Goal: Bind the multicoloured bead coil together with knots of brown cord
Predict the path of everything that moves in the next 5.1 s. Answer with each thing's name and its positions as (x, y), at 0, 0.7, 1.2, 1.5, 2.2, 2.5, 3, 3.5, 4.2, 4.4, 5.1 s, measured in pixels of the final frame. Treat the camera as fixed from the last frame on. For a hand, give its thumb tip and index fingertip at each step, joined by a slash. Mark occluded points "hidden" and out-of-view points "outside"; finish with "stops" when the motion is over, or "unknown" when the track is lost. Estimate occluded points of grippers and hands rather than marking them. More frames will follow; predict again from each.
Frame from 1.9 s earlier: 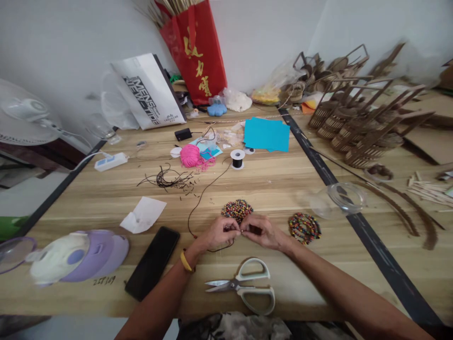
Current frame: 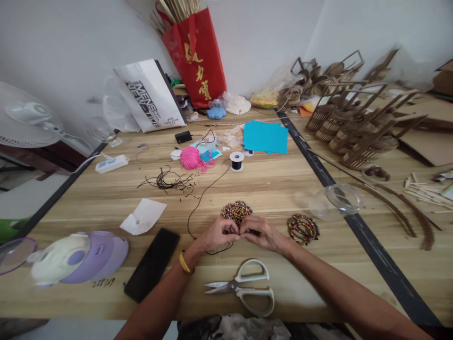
long dark brown cord: (188, 223) (191, 216) (193, 213) (197, 208) (187, 225) (187, 226) stops
left hand: (242, 240)/(237, 238) (208, 239)/(211, 241) (197, 239)/(199, 239) (215, 223)/(216, 221) (238, 232)/(236, 233) (238, 229)/(233, 230) (234, 232)/(232, 232) (238, 231)/(234, 231) (240, 231)/(236, 233) stops
right hand: (242, 236)/(241, 238) (243, 233)/(243, 236) (243, 231)/(244, 233) (242, 230)/(242, 234) (244, 230)/(243, 231) (246, 224)/(245, 227) (243, 230)/(241, 231) stops

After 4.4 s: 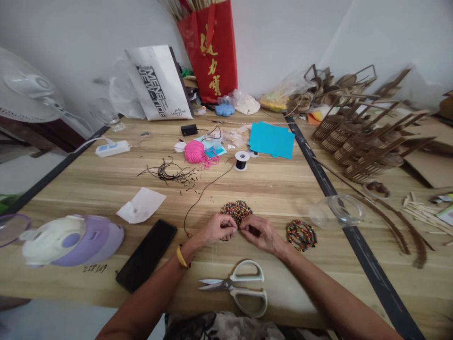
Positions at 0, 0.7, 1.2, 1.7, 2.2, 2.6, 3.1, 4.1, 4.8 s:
left hand: (239, 231)/(235, 232) (237, 232)/(235, 233) (239, 232)/(235, 233) (237, 233)/(236, 234) (240, 234)/(236, 232) (240, 236)/(236, 231) (238, 238)/(237, 232) (233, 227)/(228, 227) (233, 226)/(227, 226)

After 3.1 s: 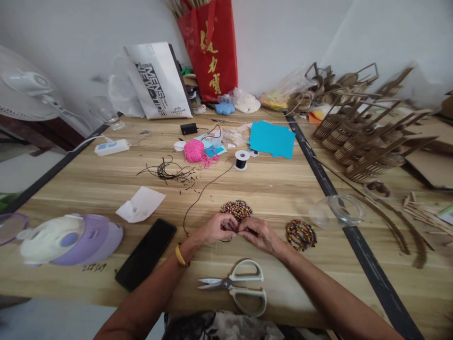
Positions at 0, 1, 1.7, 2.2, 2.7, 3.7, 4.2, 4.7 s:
left hand: (237, 237)/(237, 232) (233, 226)/(227, 226) (232, 226)/(226, 225) (233, 227)/(228, 227) (235, 230)/(230, 230) (234, 232)/(231, 232) stops

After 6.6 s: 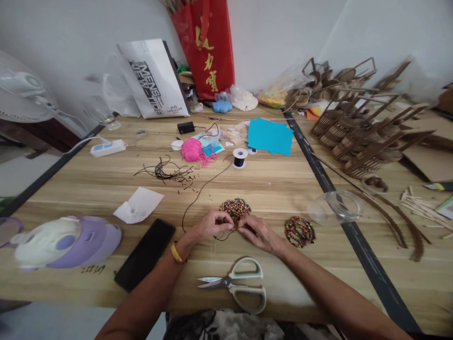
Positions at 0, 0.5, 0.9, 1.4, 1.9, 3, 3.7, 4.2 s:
right hand: (240, 230)/(240, 233) (240, 231)/(241, 232) (241, 231)/(241, 232) (254, 210)/(254, 213) (252, 217)/(249, 220) (250, 230)/(249, 232) (246, 227)/(243, 228) (244, 230)/(241, 230)

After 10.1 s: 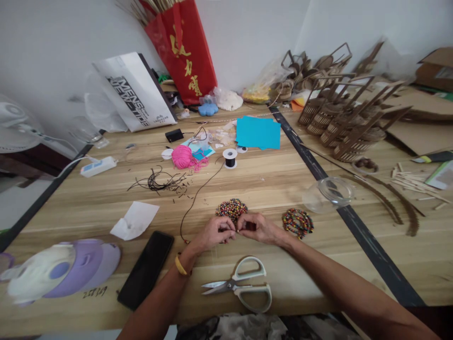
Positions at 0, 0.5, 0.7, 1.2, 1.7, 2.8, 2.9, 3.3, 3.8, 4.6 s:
left hand: (240, 234)/(233, 233) (239, 235)/(234, 233) (240, 236)/(234, 233) (238, 235)/(233, 234) (226, 240)/(227, 241) (217, 223)/(217, 214) (221, 226)/(219, 213) (222, 225)/(219, 217) (224, 224)/(220, 220) (215, 223)/(217, 220)
right hand: (239, 233)/(240, 233) (239, 233)/(238, 233) (239, 232)/(238, 233) (239, 231)/(239, 233) (242, 232)/(242, 233) (244, 217)/(246, 218) (244, 220)/(246, 219) (243, 226)/(244, 225) (237, 226)/(238, 227) (233, 230)/(234, 230)

